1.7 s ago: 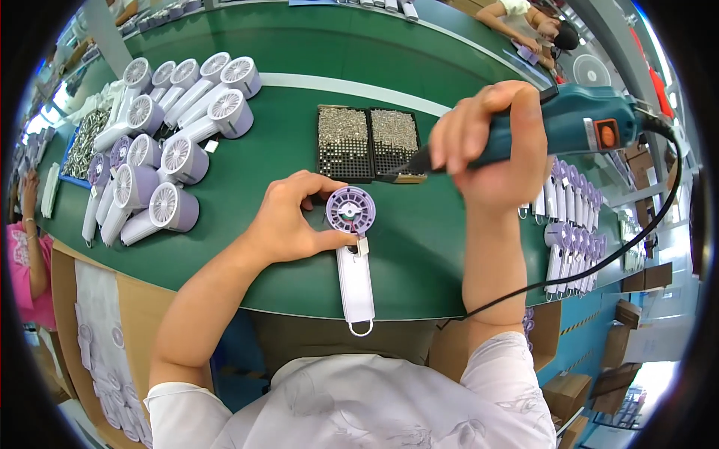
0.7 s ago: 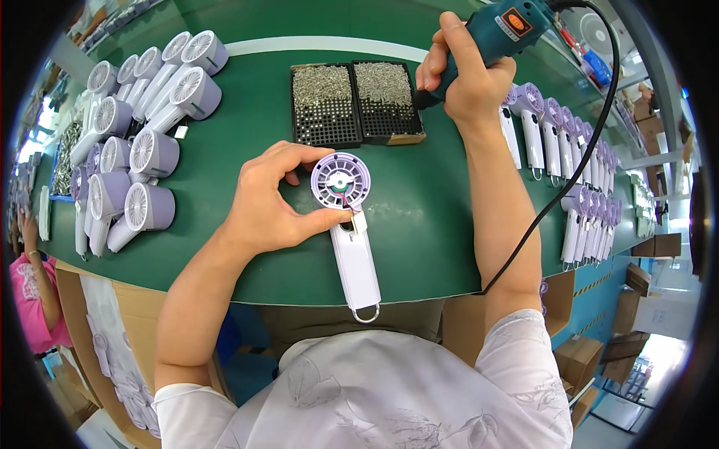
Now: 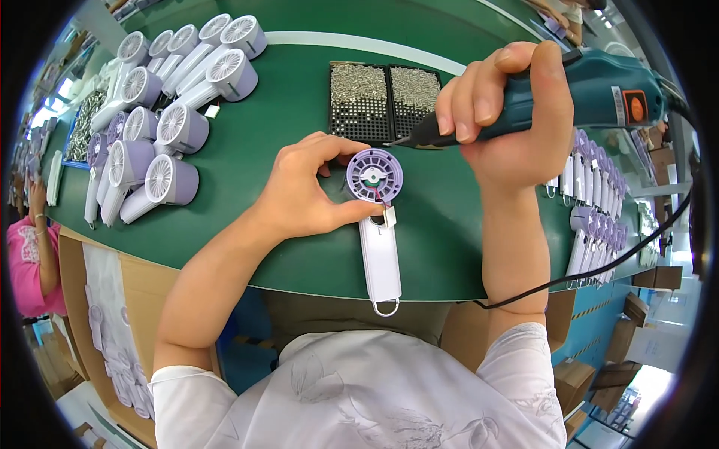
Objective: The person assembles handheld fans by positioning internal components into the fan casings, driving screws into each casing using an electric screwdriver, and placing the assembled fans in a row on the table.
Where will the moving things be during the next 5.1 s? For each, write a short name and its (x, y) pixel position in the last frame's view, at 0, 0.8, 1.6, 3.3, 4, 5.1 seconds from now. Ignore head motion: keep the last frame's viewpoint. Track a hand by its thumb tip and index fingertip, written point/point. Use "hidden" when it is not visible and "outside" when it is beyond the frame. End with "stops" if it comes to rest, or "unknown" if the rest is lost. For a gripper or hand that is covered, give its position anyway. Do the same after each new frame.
teal electric screwdriver: (545, 101) (520, 105) (444, 54) (427, 50) (533, 82) (457, 93)
left hand: (375, 208)/(366, 155) (375, 210)/(367, 153) (379, 209)/(364, 159) (384, 213)/(368, 164) (369, 205)/(349, 158) (367, 204)/(349, 156)
right hand: (560, 62)/(509, 59) (481, 67)/(438, 74) (374, 60)/(374, 74) (372, 35)/(370, 48) (533, 31)/(476, 33) (379, 114)/(382, 126)

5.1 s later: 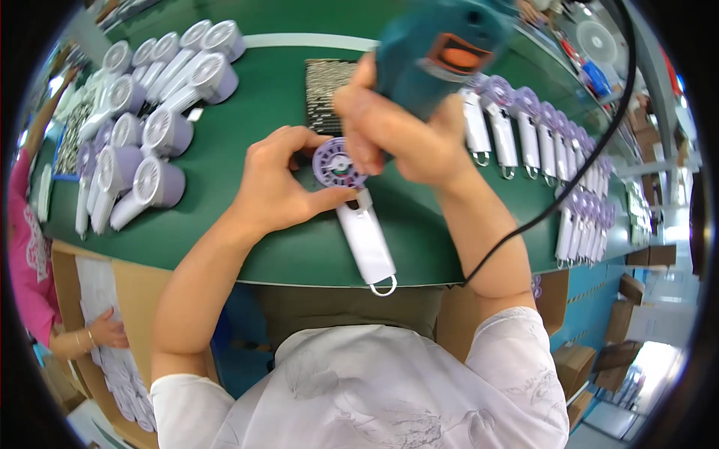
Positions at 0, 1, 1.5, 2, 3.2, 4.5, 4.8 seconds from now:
teal electric screwdriver: (421, 73) (370, 218) (486, 234) (546, 217) (473, 146) (415, 168) (413, 133)
lavender handheld fan: (355, 209) (364, 194) (489, 213) (555, 215) hidden hidden hidden
lavender handheld fan: (115, 182) (115, 182) (115, 182) (115, 182) (64, 166) (221, 148) (248, 105)
left hand: (347, 193)/(326, 148) (341, 173)/(320, 143) (336, 182)/(339, 144) (352, 239)/(347, 215) (79, 185)/(67, 184) (296, 200)/(320, 145) (301, 137)/(322, 116)
right hand: (347, 99)/(352, 110) (372, 239)/(401, 204) (484, 250)/(497, 239) (541, 232)/(552, 235) (413, 139)/(407, 124) (364, 226)/(374, 180) (357, 190)/(355, 154)

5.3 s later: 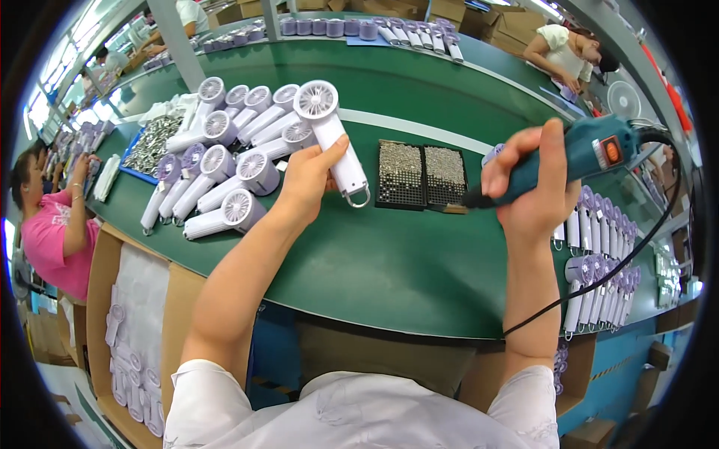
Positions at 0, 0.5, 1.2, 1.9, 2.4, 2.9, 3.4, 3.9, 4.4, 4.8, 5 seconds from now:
teal electric screwdriver: (556, 161) (479, 125) (483, 165) (493, 185) (487, 210) (495, 212) (485, 210) (491, 210) (498, 219) (491, 229) (490, 231)
lavender handheld fan: (330, 135) (363, 160) (379, 161) (384, 166) (379, 158) (386, 160) (389, 156) (389, 156) (392, 156) (385, 156) (384, 156)
left hand: (345, 140)/(351, 157) (378, 182)/(371, 195) (397, 186)/(384, 195) (396, 196)/(381, 198) (394, 184)/(383, 185) (398, 185)/(392, 182) (401, 179)/(393, 178) stops
right hand: (555, 126)/(523, 137) (463, 104)/(440, 108) (474, 150)/(461, 163) (481, 184)/(463, 189) (478, 203)/(464, 202) (476, 201)/(470, 208) (466, 202)/(460, 207) (473, 200)/(466, 207) (475, 210)/(469, 215) (466, 223)/(464, 225) (464, 225)/(463, 226)

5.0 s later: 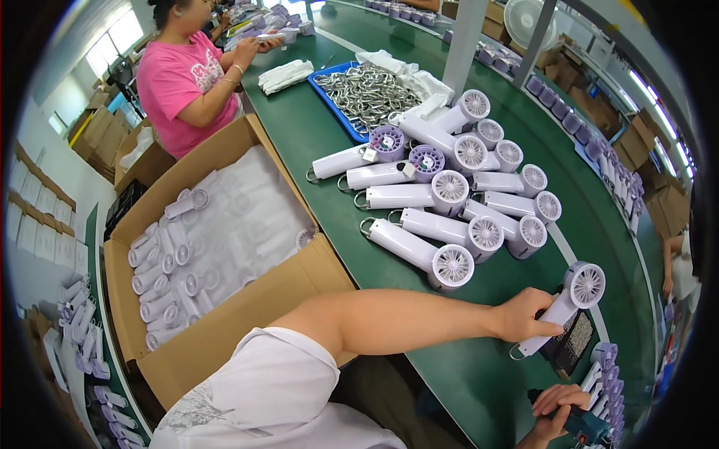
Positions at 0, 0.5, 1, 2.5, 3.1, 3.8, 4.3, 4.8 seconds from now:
teal electric screwdriver: (573, 418) (567, 419) (561, 426) (590, 397) (632, 362) (618, 348) (618, 346) (619, 336)
lavender handheld fan: (562, 308) (561, 303) (556, 300) (546, 285) stops
left hand: (556, 332)/(549, 323) (555, 329)/(550, 320) (552, 325)/(546, 318) (545, 300)/(535, 304) (548, 310)/(538, 307) stops
right hand: (566, 404)/(562, 400) (559, 408)/(558, 401) (547, 410)/(549, 402) (573, 377)/(570, 381) (635, 338)/(631, 329) (620, 324)/(612, 318) (617, 323)/(611, 318) (608, 310)/(602, 314)

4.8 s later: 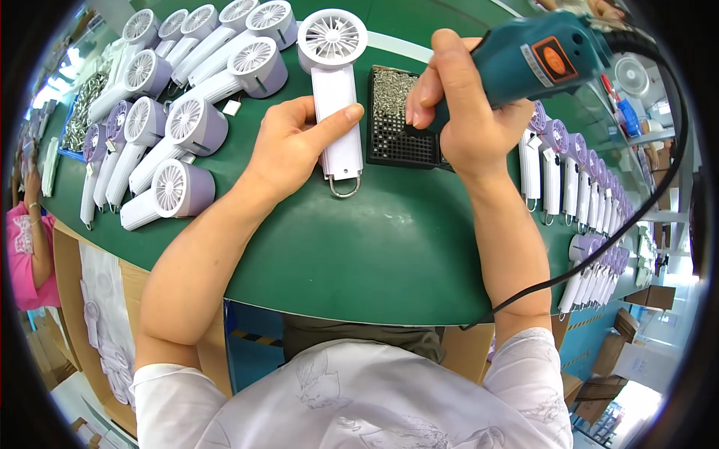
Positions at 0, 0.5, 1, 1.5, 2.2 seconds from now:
teal electric screwdriver: (511, 70) (543, 98) (528, 184) (494, 189) (503, 183)
right hand: (441, 43)/(438, 57) (531, 57)/(492, 48) (594, 154)/(497, 123) (515, 152)/(426, 147) (392, 154)/(400, 170)

